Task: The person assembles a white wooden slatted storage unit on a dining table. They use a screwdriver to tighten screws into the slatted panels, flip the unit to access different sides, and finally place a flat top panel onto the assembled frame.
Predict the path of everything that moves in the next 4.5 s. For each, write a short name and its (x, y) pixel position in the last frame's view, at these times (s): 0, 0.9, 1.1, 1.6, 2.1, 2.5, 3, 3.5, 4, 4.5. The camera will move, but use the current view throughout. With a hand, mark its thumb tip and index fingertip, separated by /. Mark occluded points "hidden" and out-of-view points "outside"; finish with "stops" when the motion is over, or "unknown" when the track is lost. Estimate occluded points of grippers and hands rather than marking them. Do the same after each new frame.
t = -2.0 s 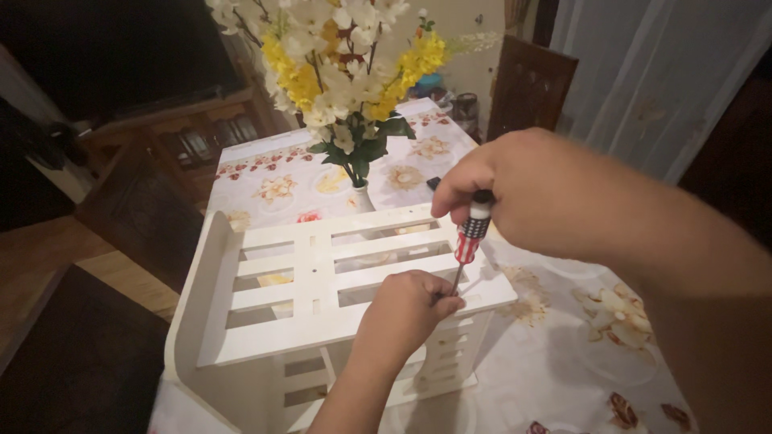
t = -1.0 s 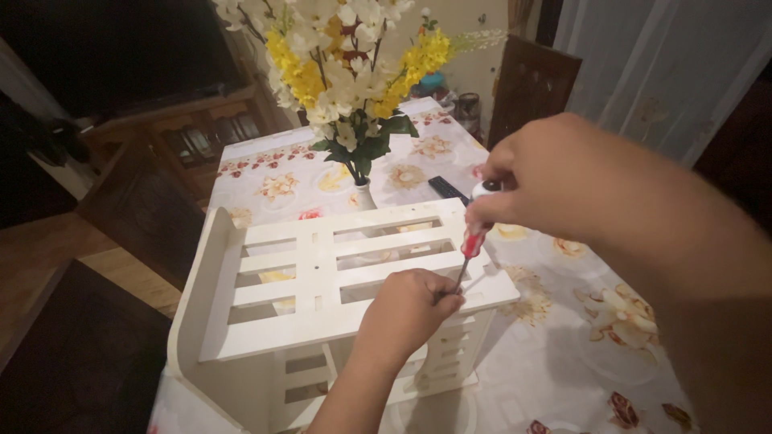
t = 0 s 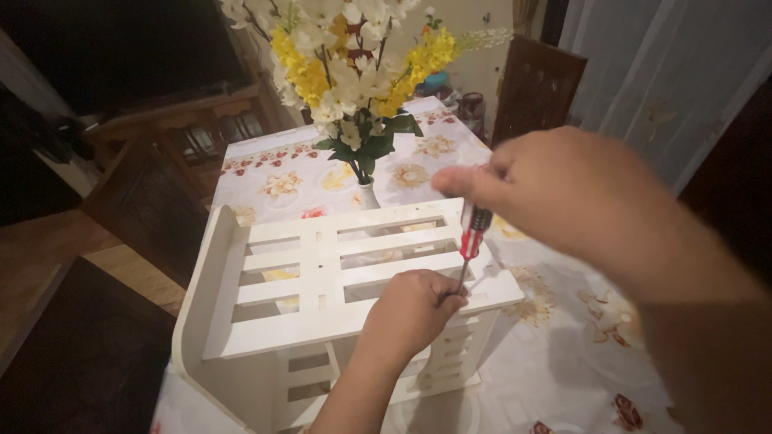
right hand: (456, 198)/(501, 204) (477, 220)/(458, 185) (474, 214)/(505, 190) (502, 228)/(464, 190) (433, 192)/(460, 178) (481, 219)/(443, 196) (440, 213)/(450, 184) (454, 205)/(480, 189) (454, 209)/(497, 196) (456, 213)/(491, 180)

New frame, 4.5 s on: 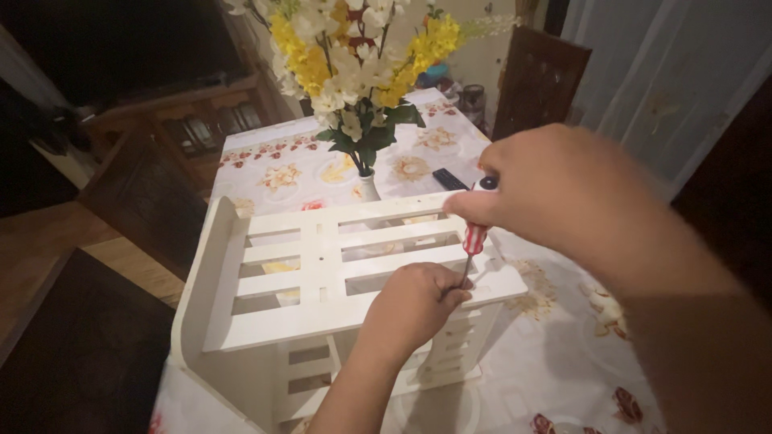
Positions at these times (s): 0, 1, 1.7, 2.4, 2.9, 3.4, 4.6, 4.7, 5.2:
stars-and-stripes screwdriver: (474, 237) (480, 246) (478, 241) (472, 241) (447, 154) (431, 142) (415, 143) (419, 138) (416, 147)
left hand: (467, 296)/(465, 288) (465, 295)/(464, 291) (465, 297)/(465, 292) (464, 297)/(460, 292) (440, 220)/(440, 210) (425, 196)/(427, 193) (426, 197)/(426, 201) (426, 192)/(426, 187) (423, 198)/(426, 190)
right hand: (458, 209)/(493, 177) (449, 232)/(470, 193) (451, 225)/(482, 188) (441, 205)/(530, 226) (444, 125)/(454, 93) (440, 119)/(436, 92) (430, 126)/(406, 106) (432, 126)/(412, 102) (409, 134)/(416, 99)

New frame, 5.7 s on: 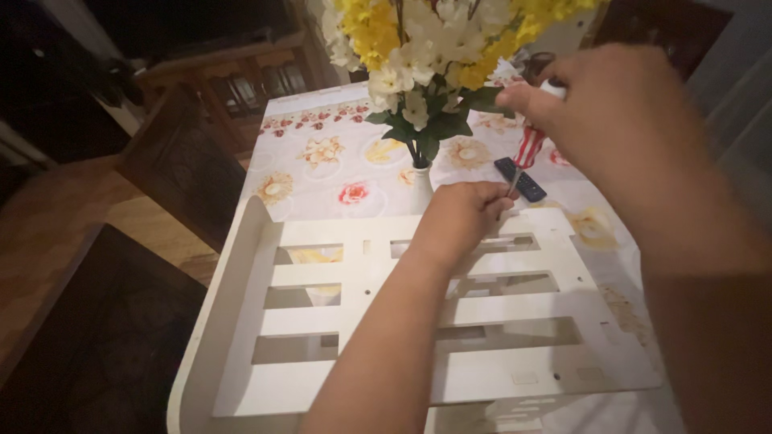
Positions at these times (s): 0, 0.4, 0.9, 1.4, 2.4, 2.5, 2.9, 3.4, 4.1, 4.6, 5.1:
stars-and-stripes screwdriver: (530, 145) (540, 149) (545, 147) (533, 147) (526, 142) (528, 140) (543, 138) (541, 141) (536, 142) (523, 140) (522, 141)
left hand: (509, 204)/(512, 193) (515, 201)/(516, 187) (512, 210)/(513, 197) (512, 213)/(506, 206) stops
right hand: (507, 110)/(547, 100) (557, 136)/(539, 111) (528, 108)/(569, 95) (556, 126)/(516, 114) (496, 117)/(542, 98) (513, 104)/(569, 99) (550, 123)/(521, 115) (554, 110)/(520, 93) (543, 118)/(504, 99) (524, 106)/(577, 86) (533, 125)/(490, 104)

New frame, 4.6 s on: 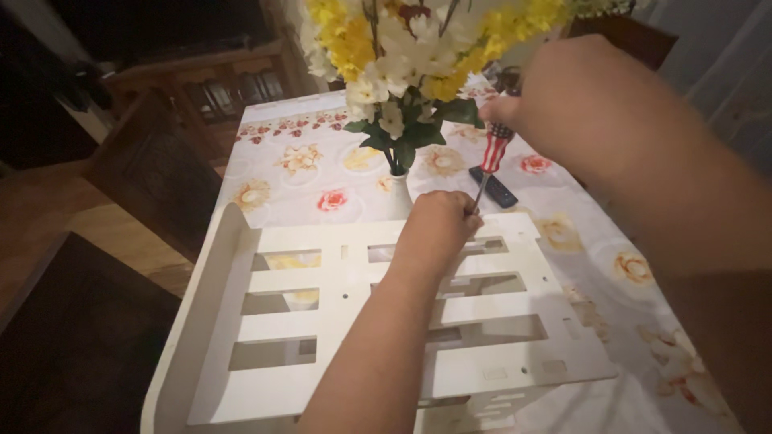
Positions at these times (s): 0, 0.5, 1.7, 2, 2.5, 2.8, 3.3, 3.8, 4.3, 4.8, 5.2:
stars-and-stripes screwdriver: (493, 153) (492, 154) (488, 161) (499, 152) (496, 153) (501, 157) (504, 151) (502, 147) (512, 148) (508, 150) (502, 155)
left hand: (481, 222)/(474, 214) (482, 220)/(475, 215) (483, 217)/(476, 212) (482, 220)/(475, 215) (482, 224)/(480, 216) (483, 221)/(479, 214) (484, 221)/(482, 214) (484, 220)/(480, 214) (453, 225)/(473, 194) (468, 223)/(480, 206) (480, 226)/(480, 212)
right hand: (494, 122)/(540, 104) (501, 140)/(462, 119) (469, 113)/(516, 108) (500, 129)/(479, 120) (514, 125)/(471, 123) (488, 127)/(515, 96) (534, 115)/(484, 117) (520, 111)/(484, 114) (544, 127)/(507, 107) (533, 116)/(500, 110) (506, 125)/(513, 107)

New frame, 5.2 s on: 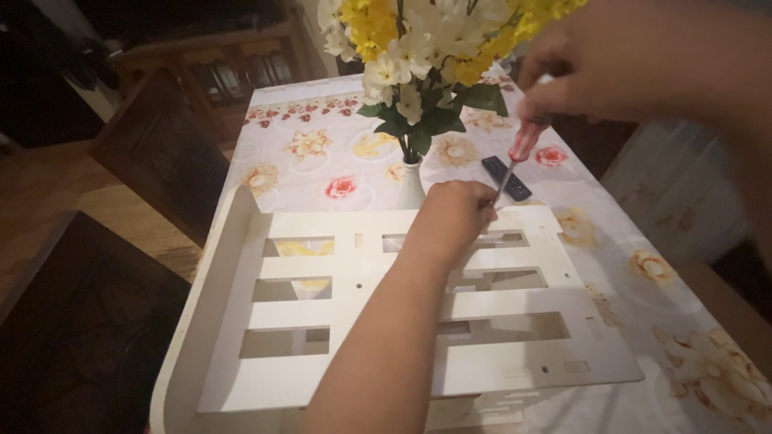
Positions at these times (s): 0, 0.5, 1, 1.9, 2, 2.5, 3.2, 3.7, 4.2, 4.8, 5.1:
stars-and-stripes screwdriver: (525, 140) (517, 136) (523, 138) (522, 143) (520, 142) (521, 151) (518, 155) (511, 155) (511, 161) (522, 149) (513, 146)
right hand: (531, 107)/(538, 89) (538, 117)/(516, 86) (518, 106)/(572, 106) (542, 113)/(516, 75) (537, 104)/(558, 93) (524, 141)/(497, 79) (531, 141)/(510, 93) (503, 99)/(576, 134) (490, 115)/(568, 131) (542, 115)/(548, 91) (503, 85)/(571, 94)

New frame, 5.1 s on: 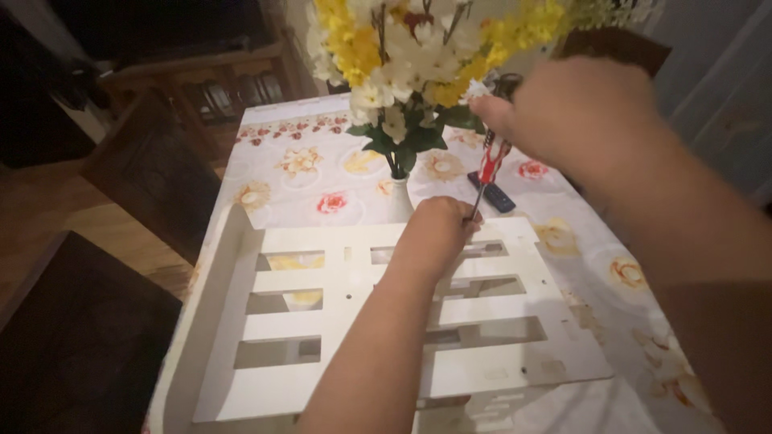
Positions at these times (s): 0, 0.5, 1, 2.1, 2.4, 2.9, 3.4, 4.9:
right hand: (479, 109)/(541, 116) (494, 125)/(538, 127) (512, 142)/(529, 117) (503, 155)/(497, 118) (496, 138)/(513, 109) (487, 131)/(496, 95) (485, 117)/(544, 122) (483, 108)/(544, 116)

